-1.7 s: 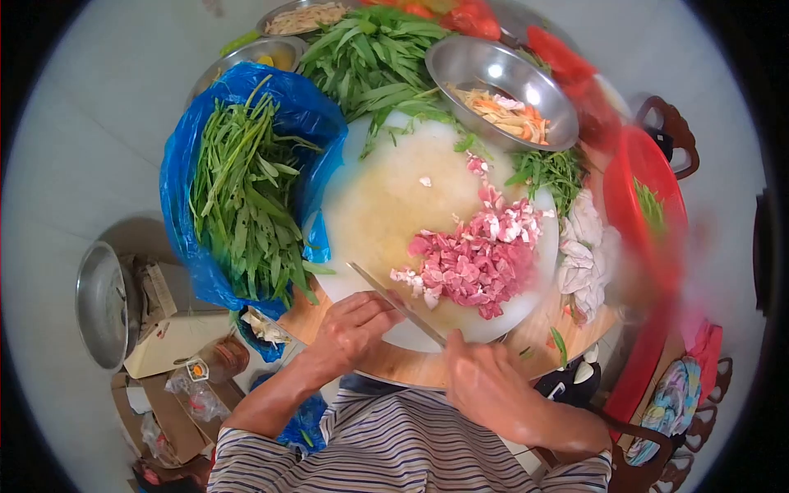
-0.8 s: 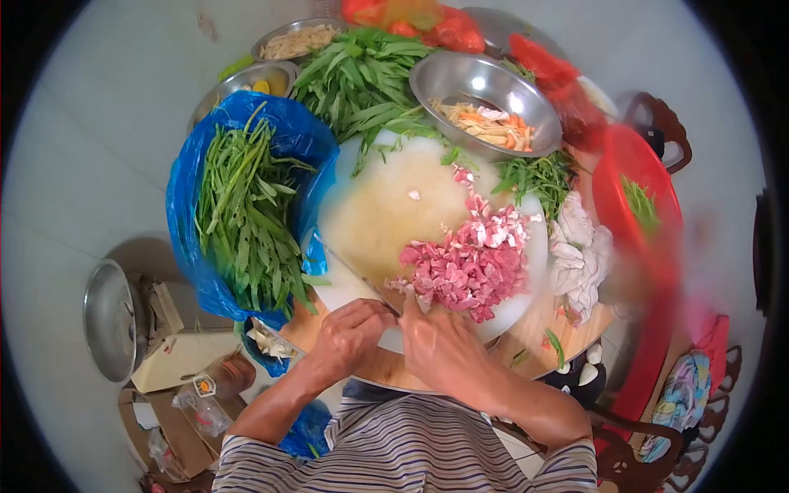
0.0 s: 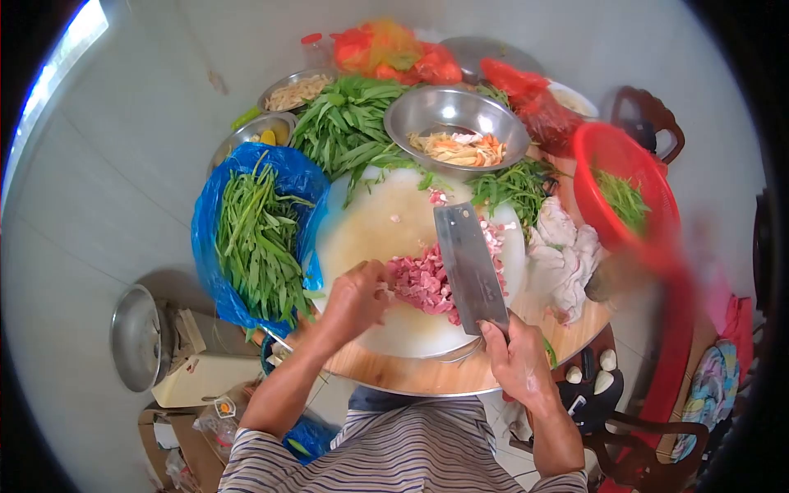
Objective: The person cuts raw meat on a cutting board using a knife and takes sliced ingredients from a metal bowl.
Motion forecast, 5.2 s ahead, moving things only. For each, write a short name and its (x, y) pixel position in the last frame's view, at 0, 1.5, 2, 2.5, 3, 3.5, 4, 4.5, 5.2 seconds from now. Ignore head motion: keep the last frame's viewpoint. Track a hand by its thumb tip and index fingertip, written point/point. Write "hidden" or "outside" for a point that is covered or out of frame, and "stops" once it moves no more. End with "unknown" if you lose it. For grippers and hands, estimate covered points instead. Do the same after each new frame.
steel cleaver: (471, 271) (450, 334) (447, 297) (442, 312) (531, 298) (525, 295) (512, 279) (511, 281) (510, 288)
white piece of pork fat: (467, 139) (467, 139) (467, 139) (467, 139) (467, 139) (467, 139) (473, 138) (473, 123) (454, 105)
left hand: (386, 294)/(382, 275) (409, 283)/(421, 279) (381, 270)/(382, 255) (424, 282)/(434, 275) (380, 291)/(369, 250) (402, 183)/(401, 153) (468, 147)/(470, 136) (469, 120)/(474, 120) (452, 107)/(456, 95)
right hand: (485, 328)/(489, 328) (509, 364)/(514, 345) (495, 344)/(500, 327) (503, 338)/(489, 307) (546, 343)/(547, 351) (536, 344)/(533, 334) (521, 321)/(520, 323) (522, 320)/(521, 322) (518, 333)/(517, 330)

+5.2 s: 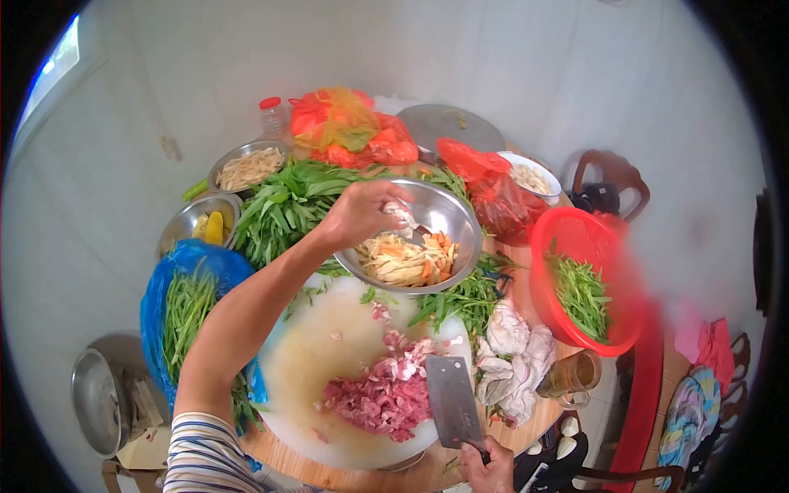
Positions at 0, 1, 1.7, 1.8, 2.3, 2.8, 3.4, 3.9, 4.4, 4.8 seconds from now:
steel cleaver: (454, 404) (355, 409) (337, 428) (335, 434) (341, 437) (329, 418) (305, 417) (338, 440) (304, 395) (340, 443)
white piece of pork fat: (401, 217) (327, 434) (325, 436) (328, 440) (332, 444) (328, 427) (332, 443) (332, 447) (329, 438) (329, 449)
left hand: (398, 220)/(403, 204) (313, 451)/(324, 431) (313, 453)/(321, 437) (317, 454)/(327, 438) (320, 454)/(332, 433) (318, 456)/(329, 438) (319, 456)/(331, 439) (319, 458)/(329, 440) stops
right hand: (461, 447)/(461, 442) (393, 445)/(405, 446) (376, 465)/(375, 454) (382, 469)/(376, 457) (389, 478)/(390, 472) (365, 454)/(374, 451) (353, 452)/(354, 444) (386, 480)/(387, 470) (347, 434)/(349, 423) (390, 483)/(387, 471)

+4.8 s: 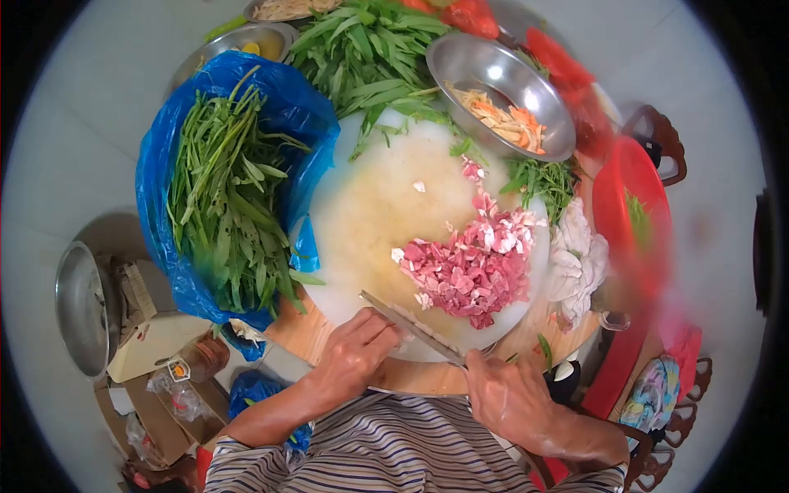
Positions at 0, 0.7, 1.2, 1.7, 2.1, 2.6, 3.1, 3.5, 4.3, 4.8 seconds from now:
steel cleaver: (417, 330) (398, 308) (369, 306) (430, 314) (414, 337) (377, 316) (394, 319) (395, 333) (406, 332) (407, 346)
white piece of pork fat: (401, 338) (405, 325) (400, 343) (401, 335) (406, 346) (405, 348) (406, 338) (403, 352) (401, 342) (403, 354)
left hand: (383, 350)/(401, 330) (388, 354)/(405, 331) (382, 357)/(403, 332) (375, 345)/(395, 333) (386, 364)/(405, 338) (385, 360)/(406, 339) (386, 365)/(408, 345) (380, 365)/(398, 348) (385, 365)/(404, 351) (381, 369)/(403, 352)
right hand: (479, 383)/(476, 367) (454, 357)/(465, 351) (437, 353)/(432, 331) (474, 365)/(481, 351) (475, 385)/(471, 365) (439, 369)/(437, 338) (444, 361)/(456, 348) (458, 382)/(459, 368) (467, 380)/(467, 364) (467, 396)/(465, 369)

